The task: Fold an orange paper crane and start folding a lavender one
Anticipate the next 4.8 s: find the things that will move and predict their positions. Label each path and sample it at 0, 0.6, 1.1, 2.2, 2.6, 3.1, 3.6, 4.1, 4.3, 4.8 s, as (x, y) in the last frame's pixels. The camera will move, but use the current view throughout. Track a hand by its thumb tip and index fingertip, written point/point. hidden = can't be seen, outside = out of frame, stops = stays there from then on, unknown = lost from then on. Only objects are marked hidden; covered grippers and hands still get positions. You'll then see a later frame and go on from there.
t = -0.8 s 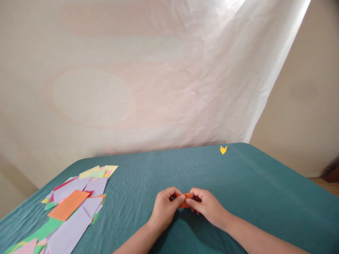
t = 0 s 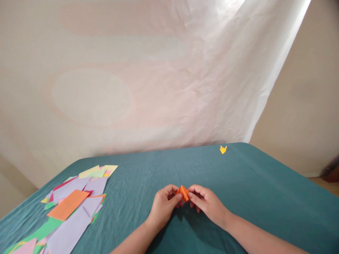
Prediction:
folded orange origami paper: (183, 194) (187, 197) (186, 197) (185, 196) (186, 198) (184, 196) (183, 192) (183, 199) (185, 202) (188, 205)
left hand: (183, 194)/(183, 196) (188, 198)/(188, 201) (186, 203)/(187, 205) (182, 194)/(181, 199) (181, 192)/(180, 198) (182, 194)/(181, 201) (181, 190)/(179, 196) (183, 193)/(182, 187) (184, 196)/(185, 193) (182, 204)/(189, 201)

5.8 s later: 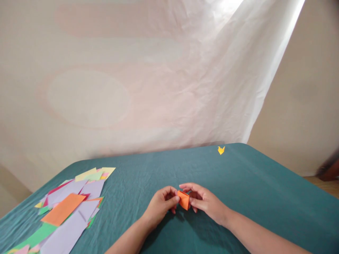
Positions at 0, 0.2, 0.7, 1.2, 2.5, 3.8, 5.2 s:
left hand: (182, 197)/(180, 200) (182, 198)/(180, 201) (182, 199)/(179, 195) (183, 200)/(181, 193) (180, 199)/(178, 195) (178, 197)/(177, 198) (175, 201)/(179, 195)
right hand: (188, 202)/(181, 188) (187, 205)/(180, 196) (186, 198)/(187, 200) (185, 201)/(182, 194) (191, 193)/(189, 192) (188, 201)/(185, 202) (189, 199)/(182, 195)

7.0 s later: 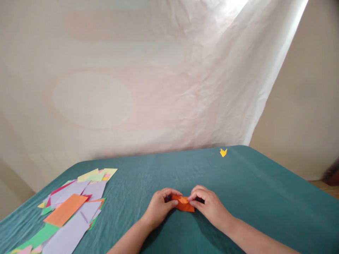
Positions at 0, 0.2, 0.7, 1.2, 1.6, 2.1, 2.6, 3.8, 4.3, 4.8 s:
left hand: (177, 203)/(182, 197) (177, 205)/(182, 199) (179, 206)/(182, 200) (177, 199)/(179, 196) (184, 207)/(185, 199) (183, 202)/(187, 201) (183, 201)/(186, 202) (182, 200)/(186, 204) (181, 200)/(183, 205) (175, 196)/(177, 200)
right hand: (191, 201)/(190, 203) (189, 204)/(187, 204) (186, 209)/(182, 208) (190, 203)/(188, 207) (188, 204)/(184, 206) (190, 201)/(188, 200) (189, 202)/(187, 204) (190, 201)/(189, 204) (190, 200)/(190, 204) (194, 194)/(192, 198)

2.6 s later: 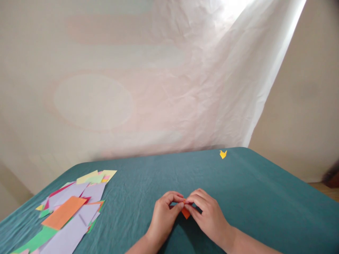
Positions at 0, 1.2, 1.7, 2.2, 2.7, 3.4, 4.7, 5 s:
folded orange origami paper: (186, 210) (184, 209) (184, 209) (180, 202) (185, 207) stops
left hand: (182, 203)/(186, 205) (182, 202)/(186, 206) (180, 202)/(183, 207) (175, 198)/(177, 202) (180, 206)/(185, 202) (175, 201)/(179, 199) (176, 204)/(182, 201) (178, 202)/(181, 203)
right hand: (188, 204)/(187, 206) (190, 203)/(189, 207) (190, 203)/(190, 206) (193, 197)/(192, 201) (190, 203)/(187, 203) stops

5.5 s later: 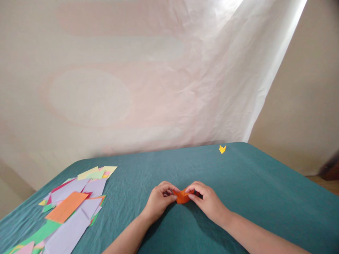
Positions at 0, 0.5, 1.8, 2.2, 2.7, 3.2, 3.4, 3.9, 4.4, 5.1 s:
right hand: (191, 195)/(186, 194) (191, 195)/(187, 194) (190, 196)/(185, 194) (189, 196)/(185, 197) (189, 196)/(185, 198) (188, 199)/(185, 199) (188, 198)/(183, 199) (187, 198)/(183, 200) (188, 199)/(183, 201) (188, 200)/(184, 202)

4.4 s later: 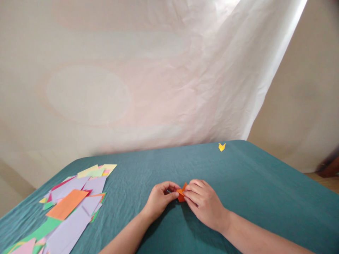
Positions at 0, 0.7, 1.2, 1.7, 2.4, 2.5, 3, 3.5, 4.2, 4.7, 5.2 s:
left hand: (179, 195)/(180, 190) (179, 194)/(179, 194) (178, 193)/(178, 193) (179, 194)/(180, 194) (178, 193)/(179, 194) (178, 193)/(178, 194) (177, 193)/(181, 191) (179, 193)/(184, 196) (183, 193)/(181, 191) (179, 189)/(179, 189) (179, 194)/(184, 196)

